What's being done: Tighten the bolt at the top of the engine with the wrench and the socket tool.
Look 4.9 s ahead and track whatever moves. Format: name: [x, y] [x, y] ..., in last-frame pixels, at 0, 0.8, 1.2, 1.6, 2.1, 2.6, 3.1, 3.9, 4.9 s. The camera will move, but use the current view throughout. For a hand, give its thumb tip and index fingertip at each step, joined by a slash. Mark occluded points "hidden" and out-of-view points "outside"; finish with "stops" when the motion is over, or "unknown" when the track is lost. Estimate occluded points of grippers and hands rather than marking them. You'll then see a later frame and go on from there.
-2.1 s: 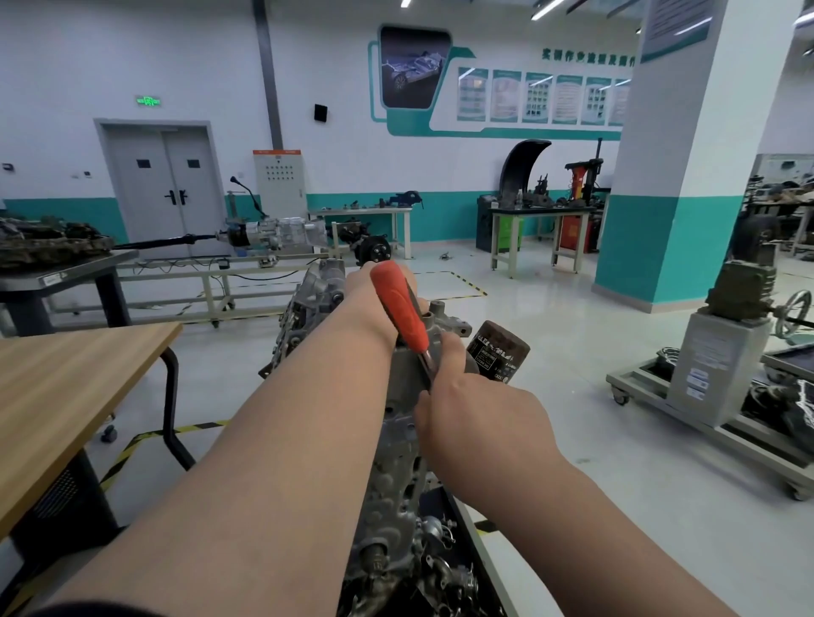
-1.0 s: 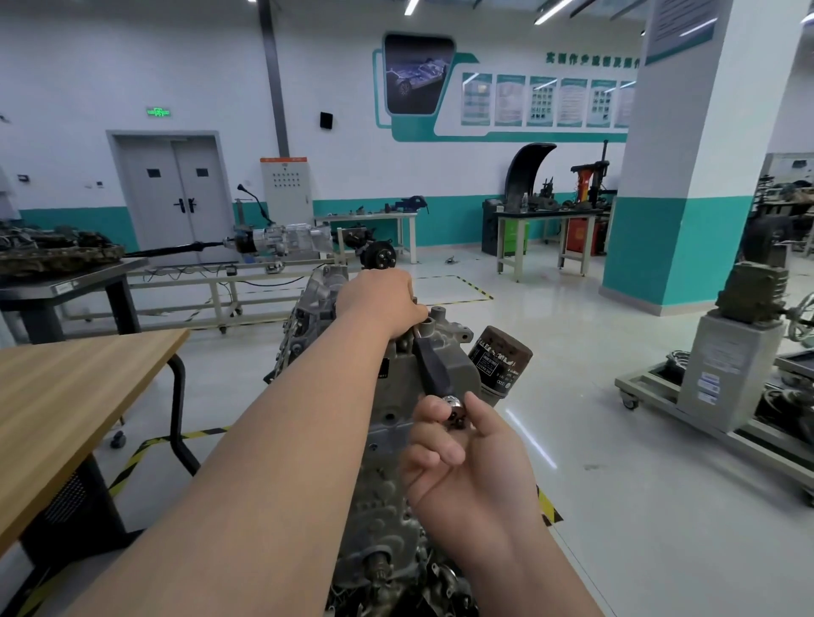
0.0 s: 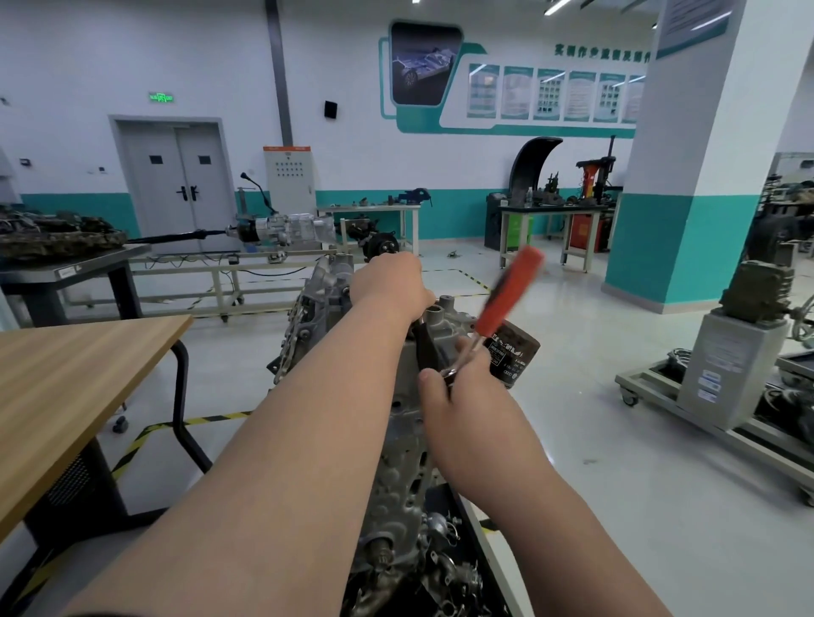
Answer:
red-handled ratchet wrench: [491, 318] [509, 349] [510, 410] [519, 415] [529, 422] [524, 344] [429, 313] hidden [486, 313]
black-handled socket driver: [424, 346] [420, 350] [436, 348] [438, 347] [441, 349] [433, 351] [437, 350] [445, 347] [431, 346]
right hand: [427, 364]/[455, 334] [425, 364]/[436, 345] [461, 368]/[442, 387] [464, 383]/[444, 383] [467, 367]/[440, 383] [440, 360]/[442, 367] [436, 357]/[458, 312] [471, 368]/[460, 376] [432, 360]/[449, 340]

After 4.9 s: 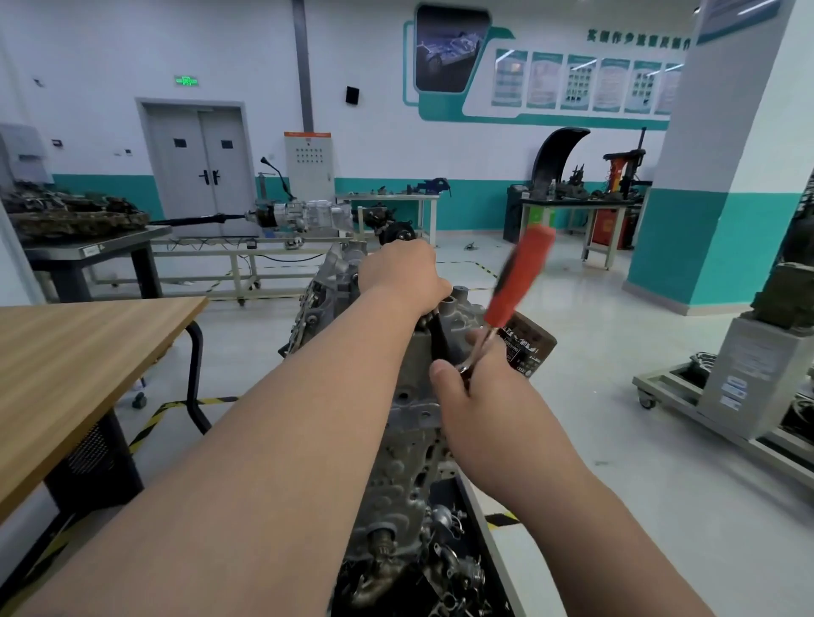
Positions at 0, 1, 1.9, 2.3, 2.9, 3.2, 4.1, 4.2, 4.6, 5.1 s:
red-handled ratchet wrench: [501, 305] hidden hidden [537, 345] [484, 303] [542, 370] [559, 428] [545, 392] [431, 306] [552, 347]
left hand: [434, 277]/[423, 281] [430, 283]/[439, 285] [434, 288]/[413, 305] [427, 286]/[414, 299] [427, 301]/[415, 292] [447, 295]/[416, 314] [432, 289]/[420, 298] [435, 288]/[422, 293] [422, 286]/[408, 247] [447, 294]/[419, 303]
right hand: [440, 353]/[459, 333] [496, 356]/[466, 370] [471, 361]/[439, 365] [454, 346]/[442, 357] [436, 340]/[448, 344] [471, 341]/[440, 365] [482, 354]/[454, 367] [479, 349]/[452, 368] [434, 352]/[450, 327] [477, 341]/[456, 363]

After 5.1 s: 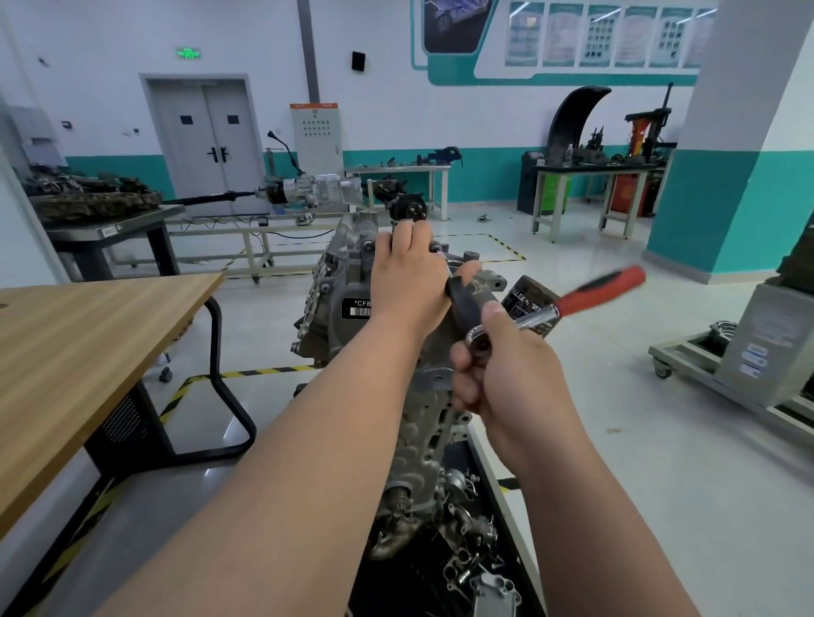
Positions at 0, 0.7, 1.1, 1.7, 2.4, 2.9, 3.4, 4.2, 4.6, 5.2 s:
red-handled ratchet wrench: [562, 305] [548, 355] [558, 290] [492, 260] [574, 378] [548, 264] [443, 265] [575, 343] [573, 309] [479, 254]
left hand: [458, 259]/[430, 270] [444, 253]/[432, 259] [447, 253]/[435, 260] [454, 264]/[426, 266] [447, 255]/[434, 261] [450, 255]/[437, 257] [423, 263]/[415, 239] [445, 252]/[432, 253] [440, 260]/[430, 257] [433, 270]/[416, 257]
right hand: [487, 302]/[466, 324] [496, 313]/[462, 333] [477, 305]/[469, 340] [446, 305]/[457, 317] [495, 308]/[464, 322] [471, 301]/[470, 325] [445, 314]/[470, 277] [499, 296]/[475, 316] [489, 298]/[474, 335] [455, 305]/[475, 288]

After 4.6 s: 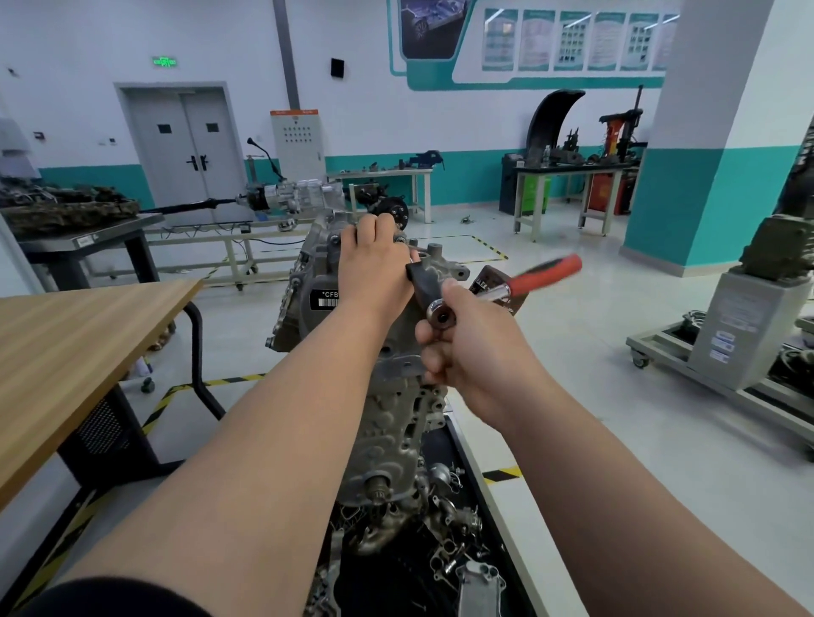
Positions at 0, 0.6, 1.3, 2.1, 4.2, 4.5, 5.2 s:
red-handled ratchet wrench: [515, 286] [431, 240] [521, 352] [415, 246] [380, 258] [432, 231] [508, 320]
left hand: [402, 251]/[394, 249] [397, 261]/[381, 248] [413, 242]/[396, 251] [394, 248]/[389, 243] [390, 247]/[389, 244] [407, 254]/[394, 251] [399, 289]/[413, 308]
right hand: [441, 280]/[427, 315] [410, 288]/[431, 274] [458, 292]/[429, 304] [417, 293]/[443, 290] [420, 284]/[424, 249] [419, 281]/[427, 291] [442, 287]/[421, 301]

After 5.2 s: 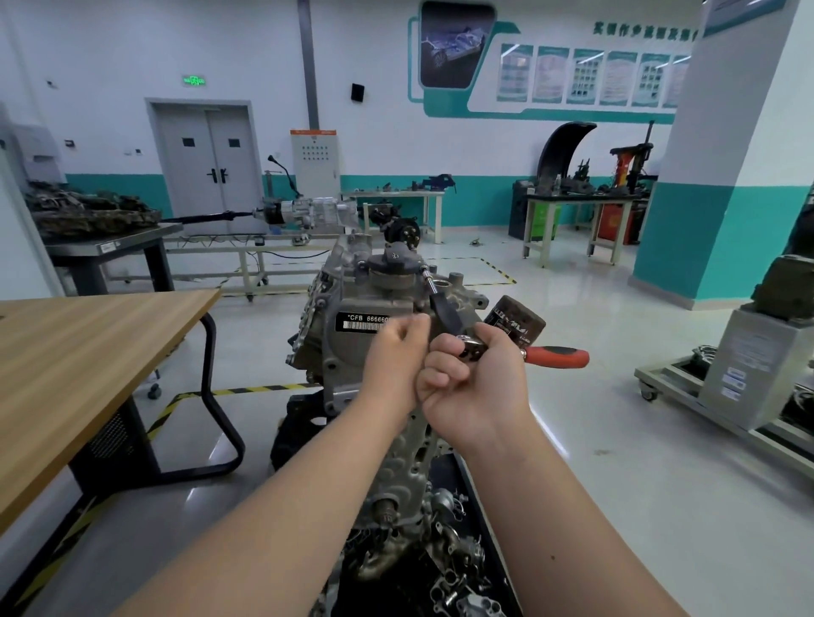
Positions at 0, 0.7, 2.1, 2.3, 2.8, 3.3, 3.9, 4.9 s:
red-handled ratchet wrench: [532, 355] [492, 254] [510, 290] [523, 302] [495, 260] [459, 250] [488, 250] [481, 268]
black-handled socket driver: [444, 310] [435, 280] [431, 299] [435, 300] [437, 278] [436, 275] [442, 276] [443, 281]
left hand: [424, 317]/[437, 337] [439, 286]/[478, 301] [427, 288]/[455, 315] [429, 292]/[448, 317] [443, 292]/[473, 303] [457, 296]/[481, 298] [454, 293]/[478, 308] [451, 297]/[488, 307]
right hand: [467, 319]/[448, 332] [443, 286]/[447, 331] [434, 286]/[427, 306] [451, 288]/[421, 303] [443, 289]/[457, 330] [435, 282]/[450, 319] [448, 281]/[461, 333] [444, 298]/[460, 341]

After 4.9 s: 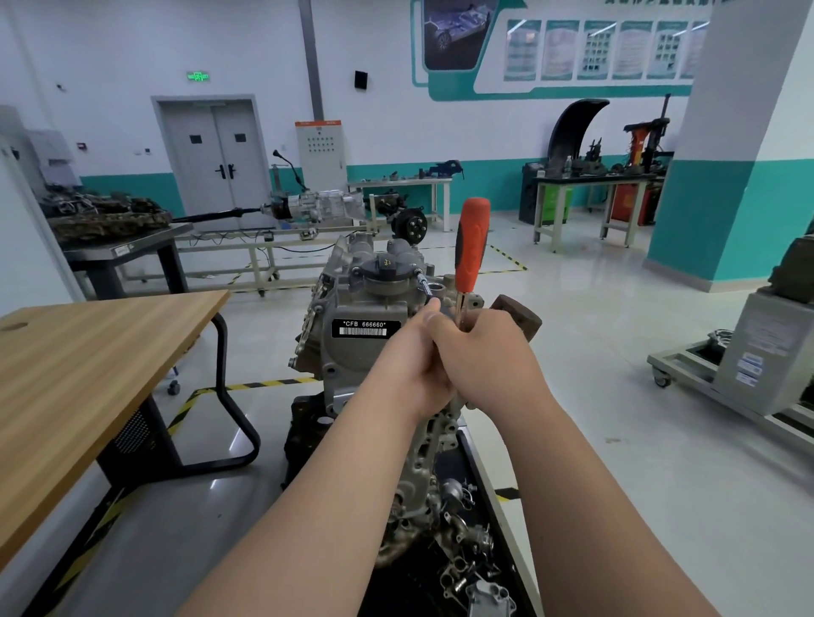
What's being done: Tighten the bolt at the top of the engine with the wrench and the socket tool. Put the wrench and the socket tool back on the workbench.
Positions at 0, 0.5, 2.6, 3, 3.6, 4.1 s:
red-handled ratchet wrench: [466, 277] [570, 282] [256, 514] [22, 505] outside outside
black-handled socket driver: [427, 293] [477, 309] [169, 490] [24, 510] outside outside
left hand: [441, 303]/[474, 315] [466, 277]/[471, 322] [143, 406]/[145, 426] [6, 447]/outside outside outside
right hand: [430, 307]/[446, 349] [499, 313]/[489, 341] [186, 536]/[190, 538] outside/[39, 522] outside outside

